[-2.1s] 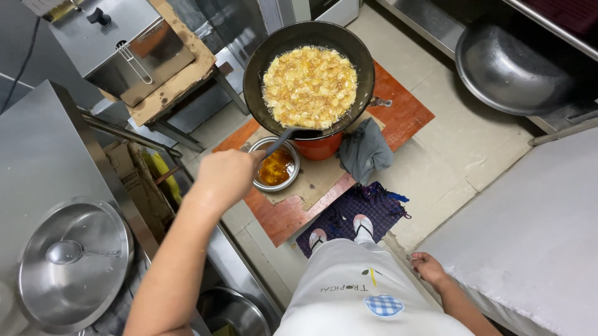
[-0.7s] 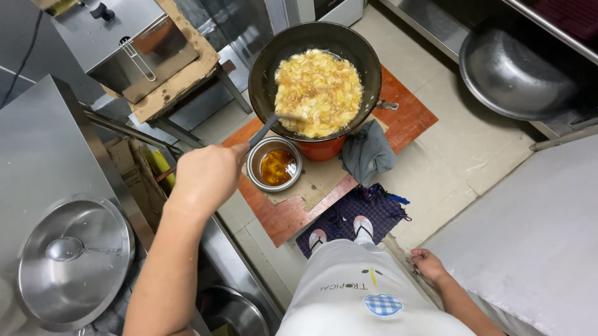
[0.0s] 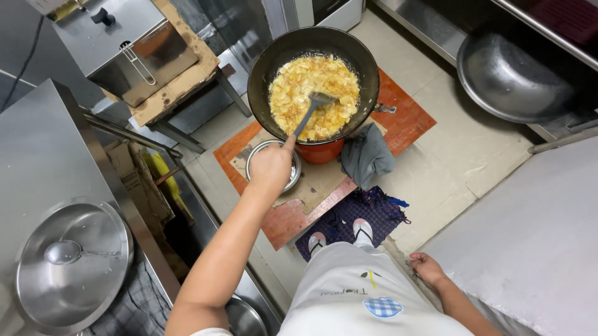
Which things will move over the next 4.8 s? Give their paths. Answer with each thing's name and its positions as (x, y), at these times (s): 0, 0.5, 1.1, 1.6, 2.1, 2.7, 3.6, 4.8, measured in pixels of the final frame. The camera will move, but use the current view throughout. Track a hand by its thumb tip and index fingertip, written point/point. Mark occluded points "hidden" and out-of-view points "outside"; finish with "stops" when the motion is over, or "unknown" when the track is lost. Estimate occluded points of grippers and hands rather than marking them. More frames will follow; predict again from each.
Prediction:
grey slotted spatula: (308, 116) (300, 111) (299, 135) (312, 131) (315, 119) (293, 117) (295, 94) (289, 132)
left hand: (276, 161)/(291, 133) (275, 157)/(289, 130) (283, 175)/(292, 156) (297, 170)/(306, 150) (299, 158)/(303, 140) (285, 161)/(287, 139) (273, 127)/(287, 115) (251, 165)/(273, 149)

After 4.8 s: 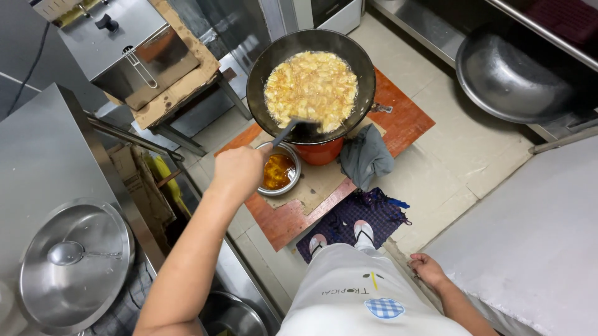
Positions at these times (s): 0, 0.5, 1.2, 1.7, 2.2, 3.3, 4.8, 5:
grey slotted spatula: (287, 131) (297, 85) (278, 134) (284, 127) (310, 120) (336, 118) (347, 104) (330, 96)
left hand: (249, 163)/(272, 148) (284, 120)/(288, 105) (253, 168)/(263, 150) (259, 159)/(268, 146) (283, 163)/(296, 137) (355, 188)/(351, 159) (272, 255)/(261, 251) (273, 253)/(260, 249)
right hand: (409, 260)/(409, 256) (411, 264)/(410, 259) (408, 261)/(407, 256) (410, 264)/(411, 260) (409, 263)/(409, 260) (356, 142)/(352, 130) (380, 115)/(373, 110) (356, 112)/(349, 109)

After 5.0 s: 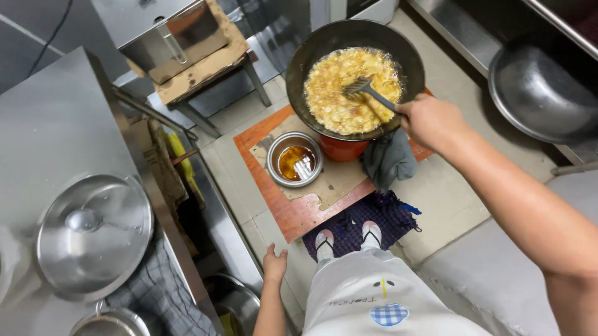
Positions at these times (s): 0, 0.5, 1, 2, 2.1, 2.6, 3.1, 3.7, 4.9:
grey slotted spatula: (377, 96) (364, 107) (385, 110) (390, 88) (375, 91) (367, 98) (390, 93) (380, 102) (407, 112)
left hand: (286, 246)/(272, 241) (246, 214)/(228, 203) (262, 238)/(247, 227) (287, 243)/(273, 230) (292, 241)/(279, 227) (298, 242)/(285, 227) (303, 240)/(290, 225) (303, 245)/(290, 230) (307, 242)/(294, 225)
right hand: (403, 116)/(394, 111) (398, 125)/(390, 118) (417, 127)/(410, 117) (424, 102)/(411, 97) (398, 109)/(394, 104) (396, 115)/(392, 109) (427, 110)/(421, 103) (412, 123)/(403, 116) (455, 127)/(441, 120)

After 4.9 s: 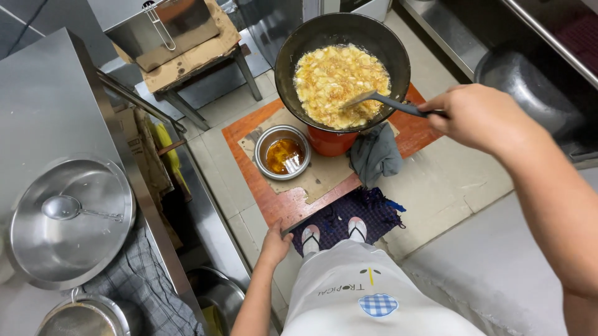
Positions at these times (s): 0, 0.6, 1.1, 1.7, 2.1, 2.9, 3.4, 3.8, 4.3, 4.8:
grey slotted spatula: (391, 103) (355, 92) (351, 88) (388, 104) (359, 97) (363, 96) (382, 88) (381, 90) (377, 80) (361, 96)
left hand: (292, 233)/(280, 216) (293, 235)/(282, 220) (298, 233)/(286, 218) (293, 232)/(282, 215) (292, 233)/(281, 216) (290, 239)/(279, 223) (290, 241)/(281, 224) (290, 241)/(280, 225) (290, 236)/(280, 219) (333, 184)/(330, 161)
right hand: (435, 118)/(422, 112) (381, 112)/(376, 105) (373, 110)/(368, 106) (424, 123)/(417, 114) (393, 117)/(384, 111) (399, 114)/(388, 108) (416, 103)/(407, 101) (415, 105)/(406, 103) (396, 98)/(403, 102) (372, 134)/(367, 122)

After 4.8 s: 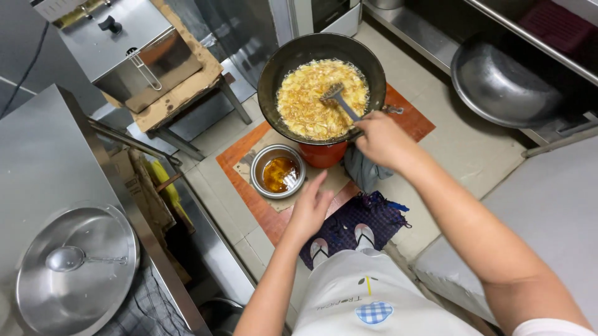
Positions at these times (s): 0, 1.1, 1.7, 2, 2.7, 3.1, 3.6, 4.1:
grey slotted spatula: (345, 106) (322, 122) (317, 125) (323, 111) (318, 130) (311, 133) (320, 127) (289, 139)
left hand: (331, 195)/(325, 172) (306, 156)/(306, 148) (312, 163)/(311, 160) (319, 148)/(317, 143) (311, 171)/(312, 153) (304, 171)/(305, 154) (312, 166)/(313, 150) (252, 170)/(269, 165)
right hand: (361, 141)/(354, 130) (425, 200)/(426, 183) (460, 203)/(459, 216) (466, 218)/(458, 221) (437, 246)/(435, 244) (433, 249)/(432, 247) (430, 251)/(430, 249) (433, 257)/(432, 255)

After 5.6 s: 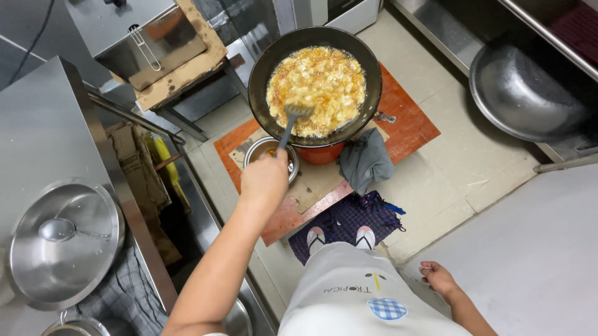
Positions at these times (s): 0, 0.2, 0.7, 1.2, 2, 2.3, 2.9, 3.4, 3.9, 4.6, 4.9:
grey slotted spatula: (289, 129) (307, 127) (310, 121) (308, 112) (315, 123) (301, 133) (314, 114) (277, 145) (296, 86) (289, 130) (269, 141)
left hand: (271, 170)/(277, 155) (285, 168)/(294, 151) (295, 157)/(298, 149) (294, 149)/(298, 134) (302, 158)/(303, 150) (291, 173)/(294, 157) (304, 150)/(302, 141) (237, 171)/(259, 164) (279, 116)/(282, 105) (251, 171)/(273, 148) (235, 166)/(244, 167)

